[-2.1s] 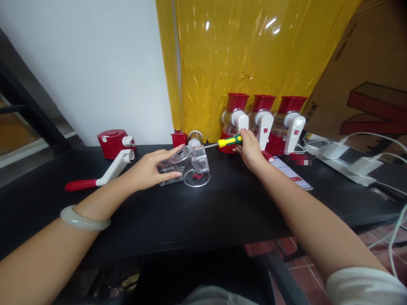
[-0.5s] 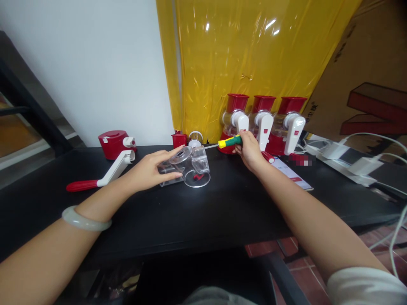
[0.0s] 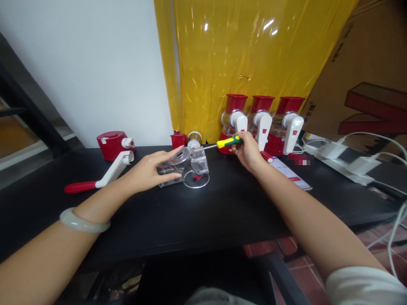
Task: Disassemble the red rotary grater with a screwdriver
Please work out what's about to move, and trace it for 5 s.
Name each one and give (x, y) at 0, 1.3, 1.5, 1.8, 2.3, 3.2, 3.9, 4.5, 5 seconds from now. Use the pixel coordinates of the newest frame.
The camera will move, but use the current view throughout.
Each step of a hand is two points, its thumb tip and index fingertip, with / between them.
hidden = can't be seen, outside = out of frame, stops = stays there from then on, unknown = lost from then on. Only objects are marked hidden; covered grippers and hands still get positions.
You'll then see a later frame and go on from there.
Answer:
right hand: (238, 132)/(240, 134) (238, 130)/(240, 135) (239, 130)/(239, 135) (240, 130)/(240, 135) (241, 129)/(240, 134) (239, 129)/(239, 135) (239, 132)/(239, 136) (238, 130)/(240, 137) (244, 124)/(241, 135)

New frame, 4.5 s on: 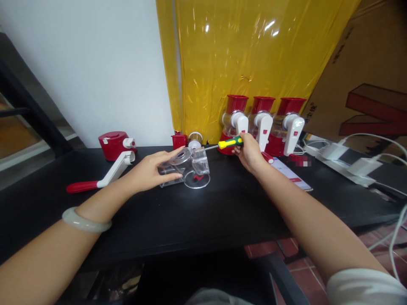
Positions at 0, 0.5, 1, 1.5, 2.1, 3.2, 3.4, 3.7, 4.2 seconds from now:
right hand: (238, 131)/(240, 137) (245, 125)/(241, 136) (240, 133)/(240, 136) (239, 128)/(236, 139) (236, 136)/(236, 138) (236, 135)/(237, 137) (237, 133)/(237, 137) (234, 131)/(235, 138) (236, 134)/(238, 137)

